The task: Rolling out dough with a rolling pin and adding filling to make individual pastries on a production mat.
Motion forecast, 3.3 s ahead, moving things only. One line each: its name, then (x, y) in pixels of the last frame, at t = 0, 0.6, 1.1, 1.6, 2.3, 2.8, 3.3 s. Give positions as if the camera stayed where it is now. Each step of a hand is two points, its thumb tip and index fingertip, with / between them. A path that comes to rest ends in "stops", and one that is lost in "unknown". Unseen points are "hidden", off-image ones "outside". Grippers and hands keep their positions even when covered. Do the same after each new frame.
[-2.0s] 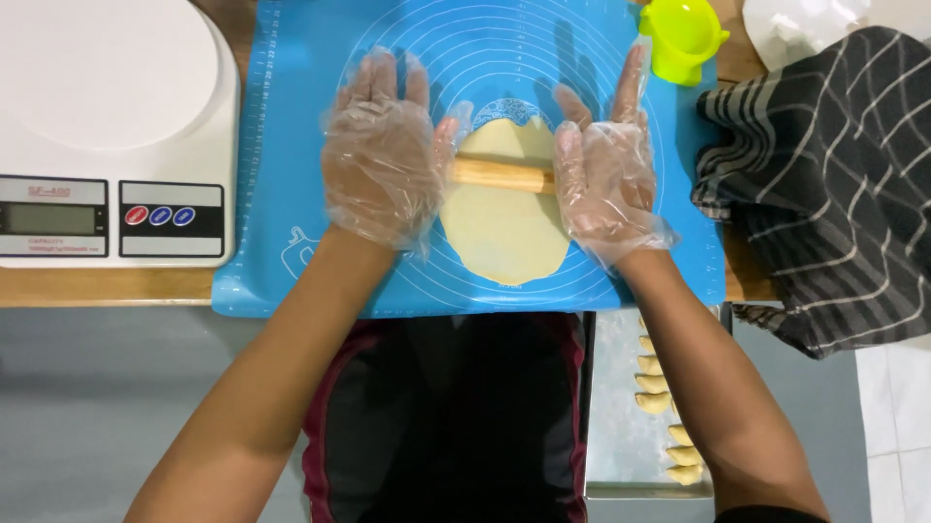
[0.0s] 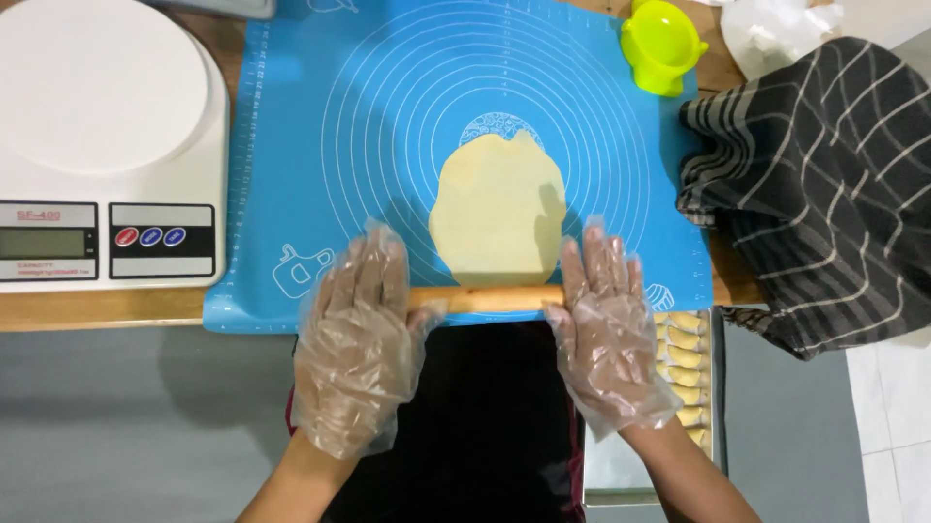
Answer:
wooden rolling pin: (487, 299) (548, 257) (649, 180) stops
flat dough sheet: (498, 211) (498, 211) (498, 211) (504, 229) stops
lime green dumpling mold: (662, 45) (662, 45) (662, 45) (662, 45) (662, 45) (648, 45) (570, 28)
left hand: (437, 310)/(396, 242) (455, 272)/(380, 207) (440, 124)/(399, 132) (496, 128)/(503, 145) (529, 129)/(523, 146) (537, 152)/(523, 162) (495, 143)/(507, 161)
right hand: (553, 309)/(565, 243) (651, 275)/(645, 269) (688, 258)/(707, 216) (682, 237)/(706, 207) (662, 127)/(685, 91) (688, 57)/(706, 45) (600, 21)/(608, 12)

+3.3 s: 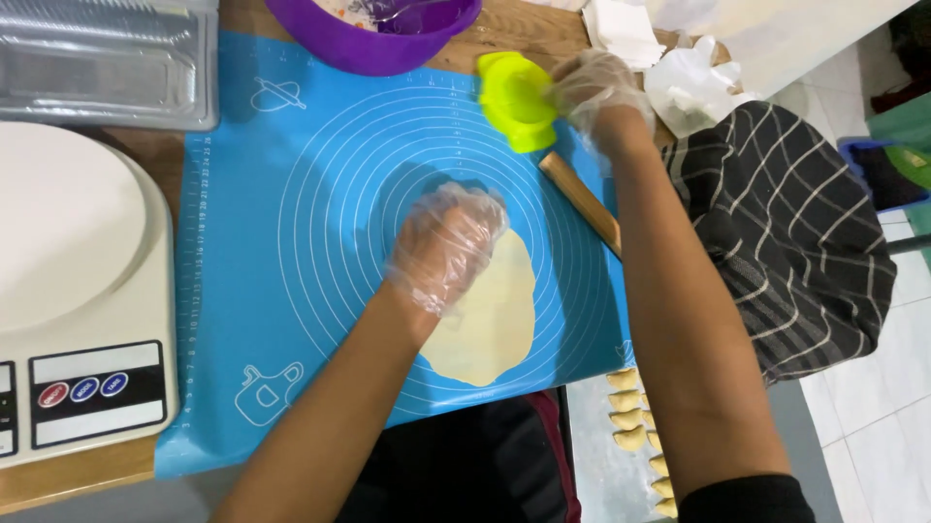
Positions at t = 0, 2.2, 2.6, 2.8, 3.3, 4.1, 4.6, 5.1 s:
flat dough sheet: (483, 305) (467, 304) (482, 338) (488, 343) (493, 356) (505, 330) (488, 218) (475, 206)
lime green dumpling mold: (518, 100) (475, 158) (464, 193) (526, 243) stops
left hand: (462, 217)/(477, 234) (500, 240)/(512, 230) (531, 271)/(548, 265) (536, 276)/(537, 275) (543, 303)/(545, 321) (485, 270)/(483, 266) (455, 142)/(464, 157) (451, 147)/(449, 146)
right hand: (544, 93)/(550, 85) (499, 144)/(497, 132) (486, 176)/(485, 168) (554, 194)/(539, 176) (519, 335)/(530, 322) (562, 297)/(551, 282) (536, 161)/(528, 166) (518, 149)/(511, 155)

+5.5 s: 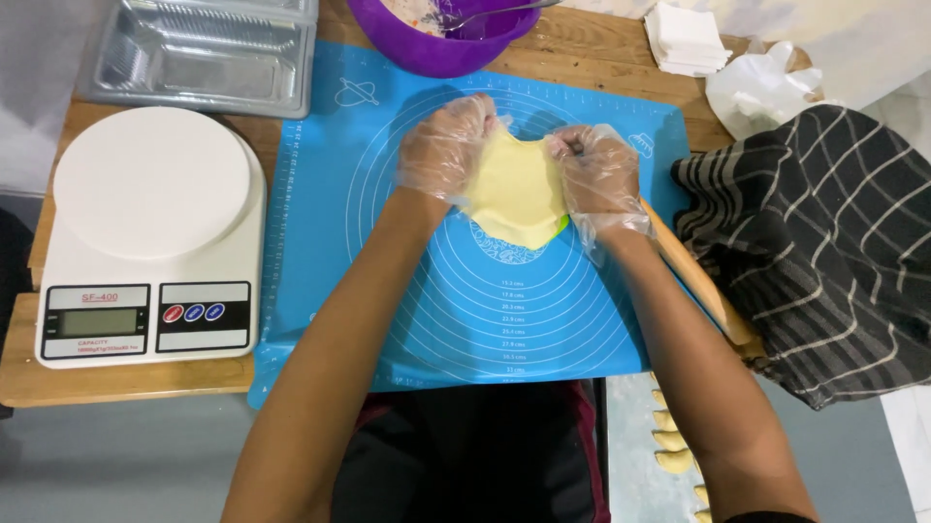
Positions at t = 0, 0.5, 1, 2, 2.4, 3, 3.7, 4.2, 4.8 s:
left hand: (494, 123)/(485, 137) (496, 127)/(474, 125) (488, 106)/(467, 131) (499, 154)/(499, 149) (499, 178)/(503, 132) (503, 187)/(505, 140) (487, 177)/(500, 139) (498, 158)/(508, 130) (496, 161)/(508, 145)
right hand: (557, 143)/(549, 146) (551, 139)/(560, 143) (568, 131)/(576, 142) (587, 176)/(581, 151) (578, 231)/(561, 193) (493, 201)/(512, 163) (525, 259)/(536, 196) (543, 250)/(554, 192) (527, 173)/(532, 148)

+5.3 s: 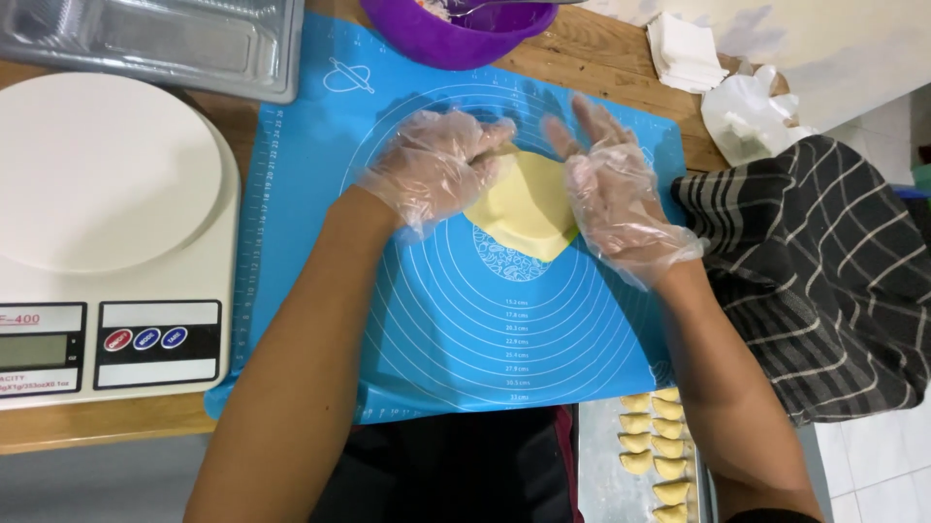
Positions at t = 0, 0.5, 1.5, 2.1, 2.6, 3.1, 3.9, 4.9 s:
flat dough sheet: (524, 202) (515, 205) (520, 204) (523, 210) (526, 234) (534, 240) (534, 234) (520, 217)
left hand: (504, 153)/(507, 129) (494, 129)/(480, 151) (494, 117)/(488, 155) (487, 175)/(471, 167) (494, 178)/(482, 175) (519, 171)/(515, 180) (515, 163)/(519, 167) (499, 137)/(506, 150)
right hand: (563, 172)/(538, 143) (534, 161)/(518, 155) (570, 187)/(560, 104) (589, 189)/(587, 244) (587, 216)/(576, 233) (621, 249)/(633, 203) (575, 336)/(593, 260) (597, 30)/(588, 32)

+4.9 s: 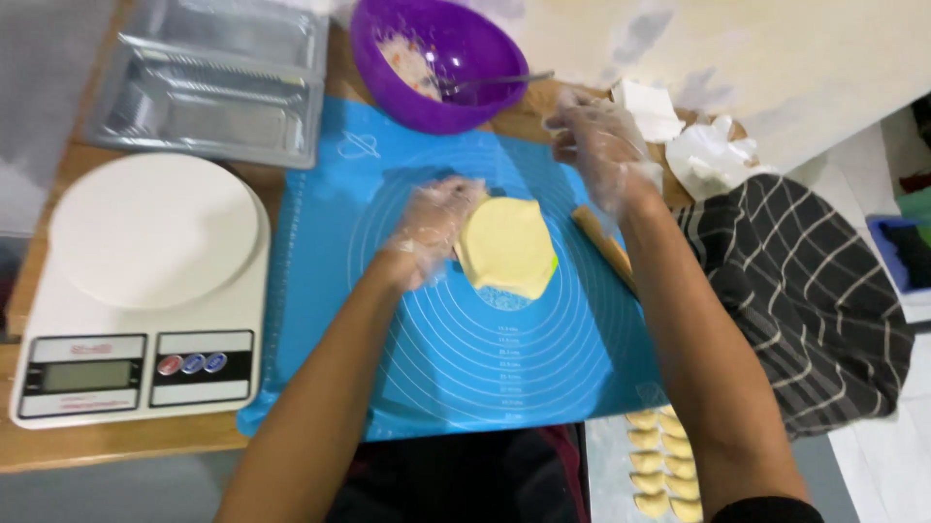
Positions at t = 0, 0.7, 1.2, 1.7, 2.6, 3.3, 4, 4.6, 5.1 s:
flat dough sheet: (506, 248) (504, 216) (484, 187) (498, 219) (500, 213) (509, 307) stops
lime green dumpling mold: (553, 263) hidden hidden (542, 231) hidden (545, 338) stops
metal spoon: (490, 81) (433, 49) (457, 63) (481, 37) (483, 44) (499, 44) (480, 45) (460, 34) (459, 33)
left hand: (483, 182)/(491, 193) (466, 165)/(478, 169) (437, 139)/(386, 114) (468, 155)/(450, 139) (470, 150)/(441, 130) (509, 233)/(507, 221) stops
right hand: (557, 96)/(551, 97) (443, 23)/(441, 27) (459, 49)/(455, 68) (496, 10)/(494, 25) (503, 5)/(490, 25) (512, 20)/(498, 37) (504, 32)/(484, 33) (476, 8)/(464, 20) (482, 17)/(465, 24)

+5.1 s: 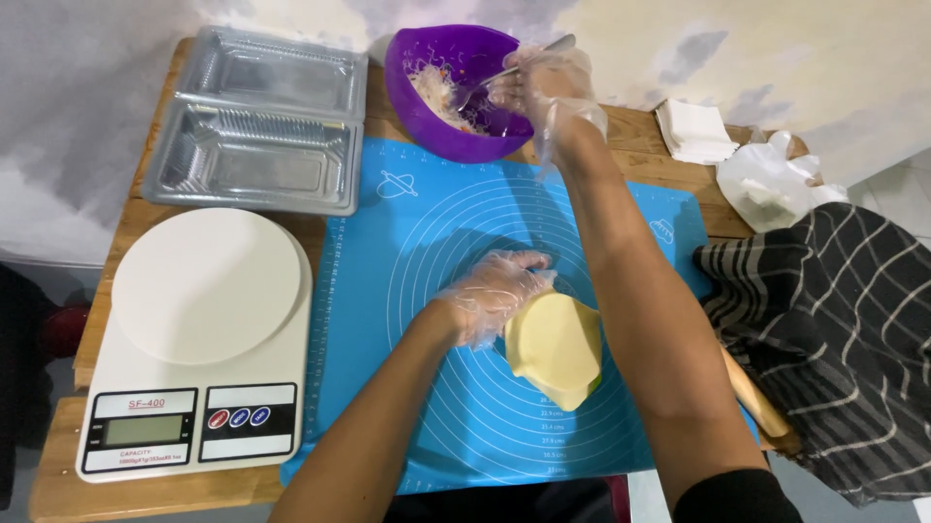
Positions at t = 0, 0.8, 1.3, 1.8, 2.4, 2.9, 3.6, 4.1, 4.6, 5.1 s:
flat dough sheet: (556, 347) (555, 345) (555, 346) (553, 349) (547, 352) (556, 350) (561, 332) (555, 269) (557, 282) (558, 284)
lime green dumpling mold: (594, 382) (593, 379) hidden hidden hidden hidden hidden (603, 287) (611, 291) (613, 294)
metal spoon: (502, 76) (468, 71) (503, 76) (502, 91) (551, 76) (577, 31) (521, 36) (609, 76) (588, 244) (593, 253)
portion of shredded filling: hidden hidden hidden hidden hidden hidden (513, 64) (580, 127) (567, 269) (564, 280)
left hand: (557, 274)/(553, 263) (554, 273)/(552, 259) (551, 273)/(550, 260) (554, 276)/(551, 263) (556, 282)/(564, 270) (555, 281)/(552, 265) (549, 262)/(549, 252) (514, 212)/(527, 220) (526, 215)/(530, 221) (526, 218)/(530, 223)
right hand: (524, 55)/(507, 63) (503, 66)/(499, 59) (518, 32)/(513, 51) (537, 84)/(555, 97) (407, 72)/(495, 54) (449, 59)/(493, 53) (506, 40)/(543, 59) (581, 87)/(649, 127) (578, 260)/(605, 260) (597, 269)/(626, 284)

